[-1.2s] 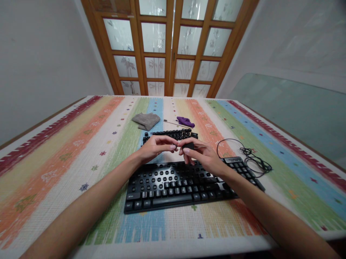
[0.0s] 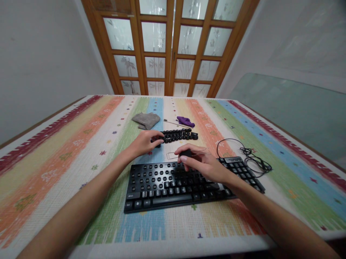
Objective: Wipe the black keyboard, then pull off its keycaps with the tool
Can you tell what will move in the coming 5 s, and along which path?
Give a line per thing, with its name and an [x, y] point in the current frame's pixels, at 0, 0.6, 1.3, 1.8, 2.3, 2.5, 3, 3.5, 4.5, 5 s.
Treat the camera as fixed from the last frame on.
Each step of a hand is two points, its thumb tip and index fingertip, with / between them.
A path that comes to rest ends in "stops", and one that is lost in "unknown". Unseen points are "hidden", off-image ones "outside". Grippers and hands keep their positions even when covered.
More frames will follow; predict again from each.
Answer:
black wire keycap puller: [185, 153] [184, 156] [180, 169] [168, 188] [183, 148] [187, 147] [187, 147] [190, 144] [189, 160] [182, 167]
black keycap: hidden hidden hidden hidden [169, 165] [173, 156] [174, 155] [174, 152] hidden hidden
left hand: [163, 141]/[164, 138] [165, 147]/[165, 146] [164, 147]/[163, 144] [164, 148]/[163, 144] [172, 148]/[173, 147] [174, 164]/[180, 152] [175, 162]/[177, 153] [177, 160]/[176, 150] [167, 146]/[167, 145] [166, 146]/[166, 145]
right hand: [181, 159]/[176, 157] [179, 162]/[175, 161] [170, 178]/[171, 180] [163, 190]/[165, 193] [173, 154]/[174, 158] [180, 150]/[177, 152] [182, 151]/[178, 151] [184, 148]/[180, 149] [180, 167]/[180, 172] [171, 175]/[175, 181]

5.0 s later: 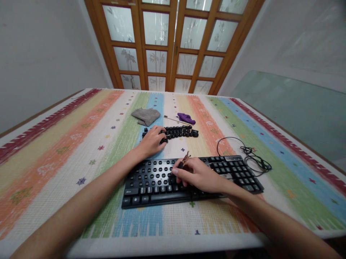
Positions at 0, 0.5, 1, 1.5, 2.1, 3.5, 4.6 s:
black wire keycap puller: [181, 164] [175, 167] [175, 162] [175, 168] [179, 172] [191, 144] [192, 144]
right hand: [171, 172]/[174, 178] [165, 177]/[169, 182] [165, 173]/[171, 179] [166, 178]/[169, 181] [170, 180]/[171, 181] [181, 146]/[180, 155] [183, 146]/[181, 154]

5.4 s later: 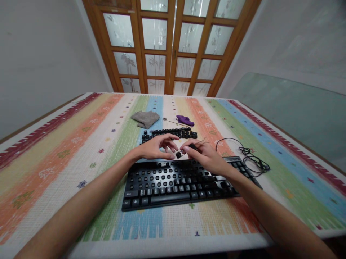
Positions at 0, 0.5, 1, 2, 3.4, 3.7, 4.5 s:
black wire keycap puller: [192, 147] [194, 146] [204, 147] [209, 154] [207, 157] [207, 159] [205, 161]
black keycap: [178, 155] hidden hidden [172, 150] [170, 143] stops
left hand: [175, 158]/[180, 142] [176, 161]/[180, 149] [179, 173]/[179, 169] [172, 150]/[174, 150] [170, 147]/[170, 145] stops
right hand: [183, 148]/[181, 152] [185, 146]/[182, 150] [198, 149]/[194, 148] [204, 158]/[198, 155] [201, 162]/[197, 158] [201, 164]/[196, 161] [199, 167]/[193, 165]

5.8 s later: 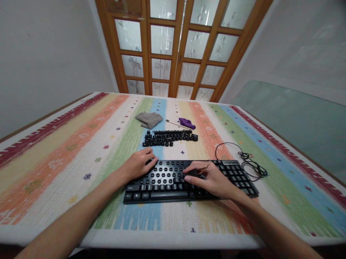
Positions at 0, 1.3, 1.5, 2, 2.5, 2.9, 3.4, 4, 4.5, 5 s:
black wire keycap puller: [193, 173] [193, 159] [195, 161] [200, 161] [199, 160] [200, 161] [199, 162] stops
black keycap: hidden [178, 165] [181, 166] [182, 163] [176, 145] [176, 142] [174, 143] hidden hidden hidden
left hand: [157, 159]/[155, 163] [177, 171]/[178, 162] [182, 171]/[182, 165] [182, 166]/[182, 164] [177, 148]/[176, 146] [177, 144]/[176, 144] [175, 144]/[174, 143] [172, 145]/[171, 144] stops
right hand: [185, 178]/[183, 175] [187, 164]/[183, 162] [190, 166]/[185, 163] [192, 165]/[190, 163] [193, 164]/[190, 162] [193, 165]/[190, 162] [192, 166]/[190, 163] stops

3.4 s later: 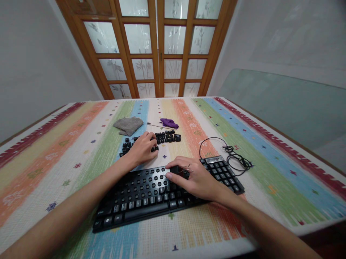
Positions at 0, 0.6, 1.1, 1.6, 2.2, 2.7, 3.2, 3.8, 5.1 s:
black keycap: [155, 148] hidden hidden hidden [153, 153] [149, 157] [146, 161] [148, 162] [149, 150]
left hand: [156, 149]/[155, 148] [152, 151]/[151, 150] [153, 152]/[151, 152] [151, 153]/[151, 152] [154, 156]/[154, 155] [153, 161]/[156, 161] [143, 163]/[144, 161] [145, 165]/[144, 165] [150, 151]/[151, 150]

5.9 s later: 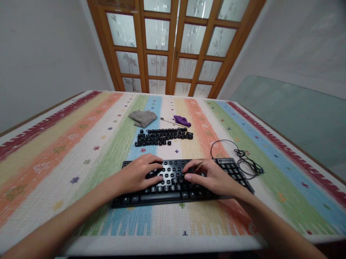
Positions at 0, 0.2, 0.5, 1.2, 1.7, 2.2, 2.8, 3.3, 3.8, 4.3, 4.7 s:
black wire keycap puller: [192, 169] [187, 165] [175, 181] [189, 156] [198, 162] [202, 159] [202, 161] [203, 159] [208, 157] [204, 160] [203, 161]
black keycap: hidden hidden hidden [176, 172] [183, 170] [185, 166] [185, 171] [187, 171] [188, 169] [188, 169] [189, 166]
left hand: [162, 178]/[165, 171] [161, 179]/[164, 171] [160, 179]/[164, 171] [171, 179]/[174, 165] [185, 178]/[185, 165] [186, 170]/[184, 162] [185, 178]/[188, 164] [188, 177]/[188, 167] [189, 174]/[189, 165] [193, 176]/[189, 163] [192, 170]/[191, 161]
right hand: [184, 176]/[183, 175] [178, 171]/[179, 173] [170, 185]/[170, 184] [183, 161]/[180, 161] [193, 166]/[187, 164] [196, 162]/[192, 160] [196, 165]/[192, 164] [199, 162]/[191, 161] [205, 161]/[197, 159] [200, 163]/[194, 162] [199, 161]/[193, 161]

